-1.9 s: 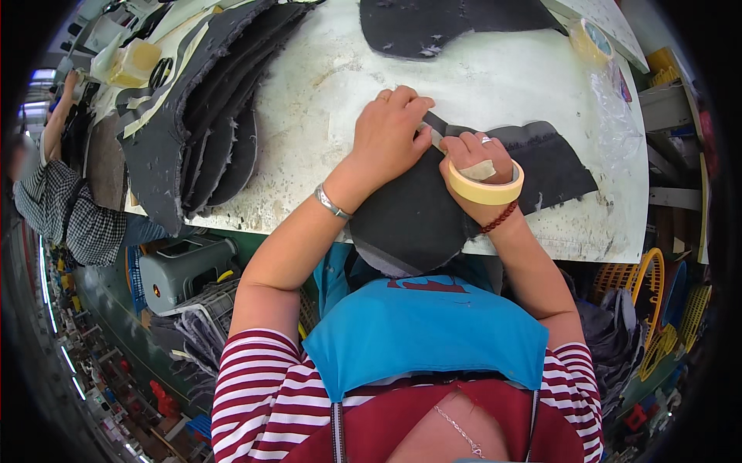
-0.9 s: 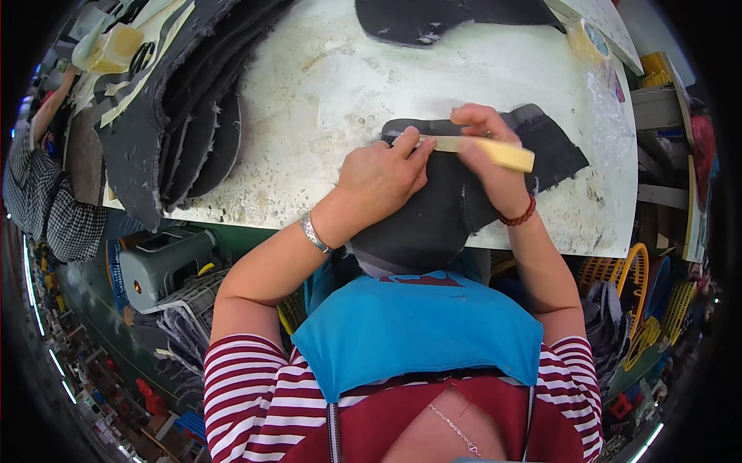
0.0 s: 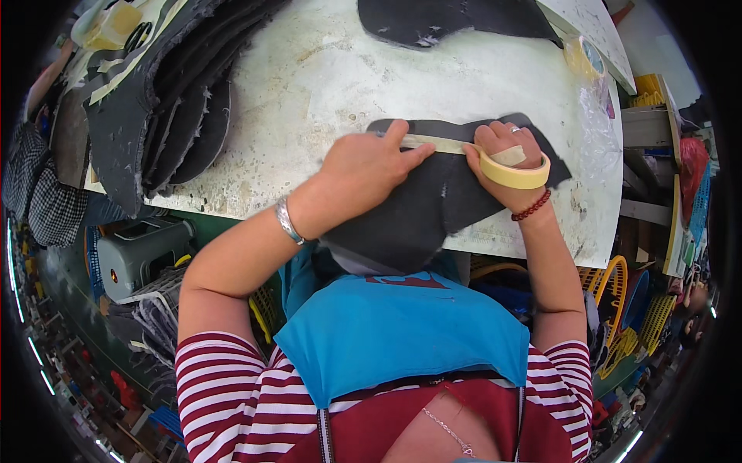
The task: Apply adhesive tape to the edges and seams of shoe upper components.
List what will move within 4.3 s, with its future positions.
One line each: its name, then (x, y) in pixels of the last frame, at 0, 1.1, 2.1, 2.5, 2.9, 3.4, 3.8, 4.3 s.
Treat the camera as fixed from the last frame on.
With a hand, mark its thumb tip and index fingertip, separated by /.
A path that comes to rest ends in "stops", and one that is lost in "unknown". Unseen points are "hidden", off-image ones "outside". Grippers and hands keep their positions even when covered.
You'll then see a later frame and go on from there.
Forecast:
roll of yellow masking tape: (514, 168) (543, 173) (526, 179) (534, 181) (553, 199) (542, 186) (502, 201) (499, 200)
black shoe upper piece: (431, 189) (400, 176) (393, 171) (382, 178) (381, 179) (385, 174) (384, 206) (389, 218)
left hand: (395, 169)/(423, 146) (422, 187)/(438, 153) (441, 181)/(455, 148) (465, 206)/(476, 169) (464, 210)/(475, 173) (468, 200)/(479, 170) (460, 172)/(460, 153) (452, 177)/(436, 182)
right hand: (471, 147)/(481, 143) (500, 155)/(510, 153) (491, 157)/(500, 158) (495, 161)/(503, 134) (512, 172)/(521, 175) (512, 166)/(520, 167) (476, 177)/(487, 178) (465, 183)/(478, 186)

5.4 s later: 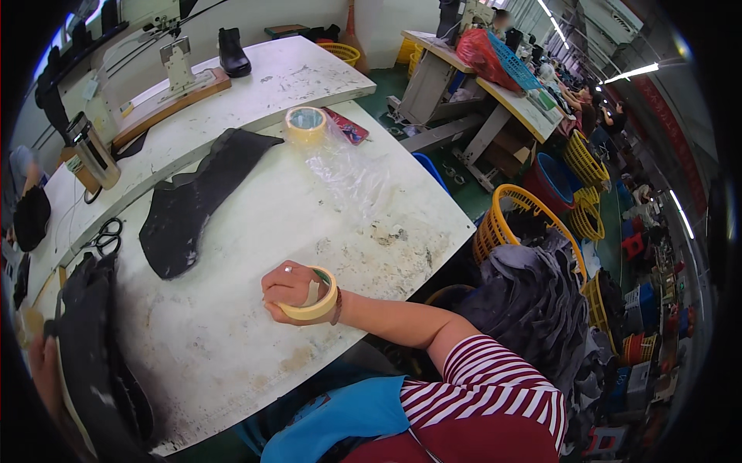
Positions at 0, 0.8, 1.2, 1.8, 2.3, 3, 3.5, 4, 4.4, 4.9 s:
roll of yellow masking tape: (308, 295) (312, 280) (323, 287) (322, 325) (318, 319) (306, 316) (317, 314) (314, 317) (313, 315) (306, 310)
black shoe upper piece: hidden (122, 365) (122, 365) (122, 365) (122, 365) (197, 379) (137, 453) (91, 390) (87, 405) (84, 396)
black shoe upper piece: (197, 199) (201, 197) (260, 286) (276, 311) stops
right hand: (275, 304)/(279, 302) (275, 287)/(280, 287) (281, 290)/(285, 289) (280, 349)/(279, 339) (283, 344)/(282, 327) (270, 339)/(273, 326) (278, 338)/(286, 328) (280, 334)/(279, 325) (278, 331)/(280, 323) (277, 327)/(275, 318)

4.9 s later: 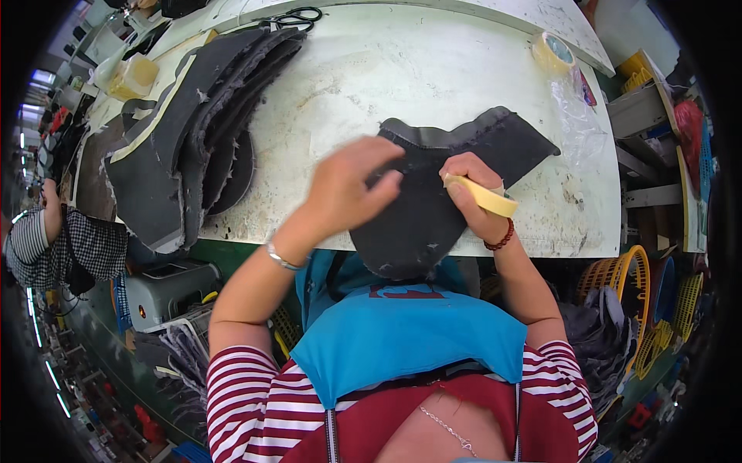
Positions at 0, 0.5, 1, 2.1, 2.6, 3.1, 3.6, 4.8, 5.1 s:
roll of yellow masking tape: (483, 196) (480, 201) (497, 179) (463, 172) (465, 173) (466, 168) (465, 167) (495, 138) (481, 178)
black shoe upper piece: (431, 185) (431, 185) (431, 185) (429, 196) (430, 195) (431, 198) (433, 197) (436, 192) (408, 191)
left hand: (389, 174)/(395, 147) (444, 180)/(445, 183) (419, 185)/(418, 192) (400, 145)/(386, 144) (402, 145)/(389, 141) (394, 152)/(392, 146) (400, 179)/(418, 161) (404, 173)/(431, 148) (399, 160)/(420, 151)
right hand: (446, 190)/(448, 182) (443, 194)/(442, 176) (443, 182)/(456, 143) (425, 151)/(420, 135) (426, 155)/(422, 133) (423, 154)/(426, 131) (425, 157)/(420, 131) (453, 142)/(463, 140) (442, 164)/(452, 161)

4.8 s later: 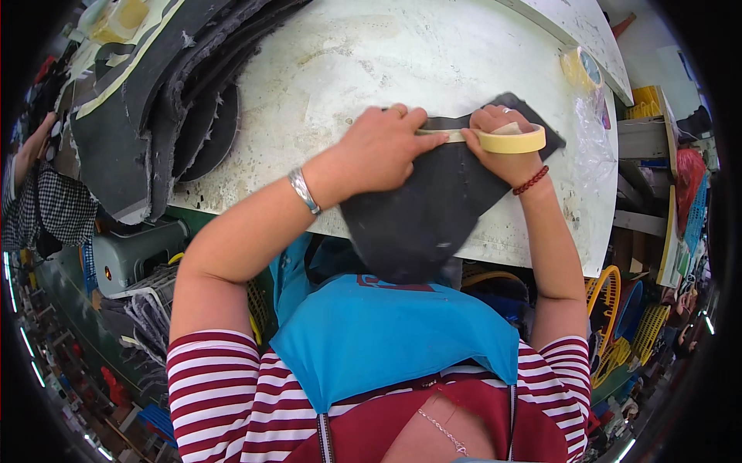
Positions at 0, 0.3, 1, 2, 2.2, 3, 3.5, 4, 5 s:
roll of yellow masking tape: (510, 138) (489, 176) (539, 198) (523, 185) (522, 189) (551, 202) (541, 186) (529, 212) (533, 195)
black shoe upper piece: (435, 179) (407, 174) (387, 169) (392, 170) (391, 168) (390, 171) (389, 171) (382, 188) (365, 210)
left hand: (407, 155)/(441, 134) (404, 140)/(429, 134) (417, 186)/(438, 155) (435, 172)/(451, 149) (461, 197)/(475, 168) (456, 206)/(470, 172) (459, 199)/(474, 170) (487, 186)/(477, 165) (436, 139)/(426, 138)
right hand: (465, 132)/(477, 131) (450, 152)/(461, 152) (499, 170)/(508, 166) (488, 164)/(493, 162) (488, 164)/(491, 153) (512, 172)/(520, 178) (504, 164)/(515, 171) (499, 186)/(503, 186) (500, 174)/(513, 156)

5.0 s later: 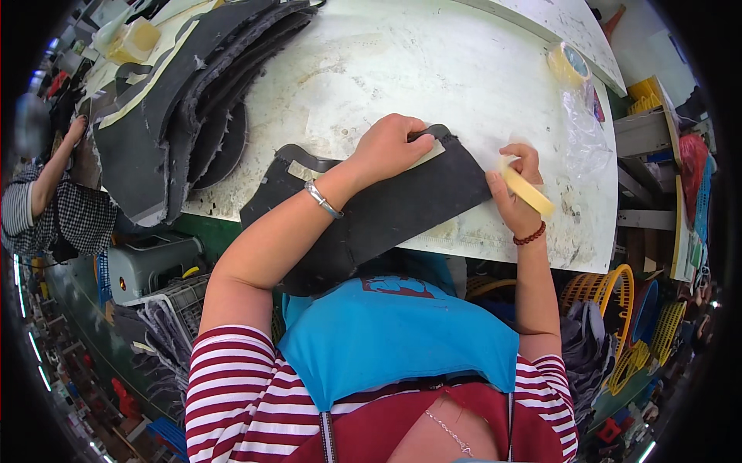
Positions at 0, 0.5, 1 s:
roll of yellow masking tape: (526, 190) (508, 166) (481, 115)
black shoe upper piece: (365, 214) (325, 236) (181, 106)
left hand: (428, 143)/(420, 144) (334, 190)/(330, 186) (179, 23)/(174, 18)
right hand: (492, 172)/(504, 154) (470, 174)/(463, 157) (437, 137)/(461, 126)

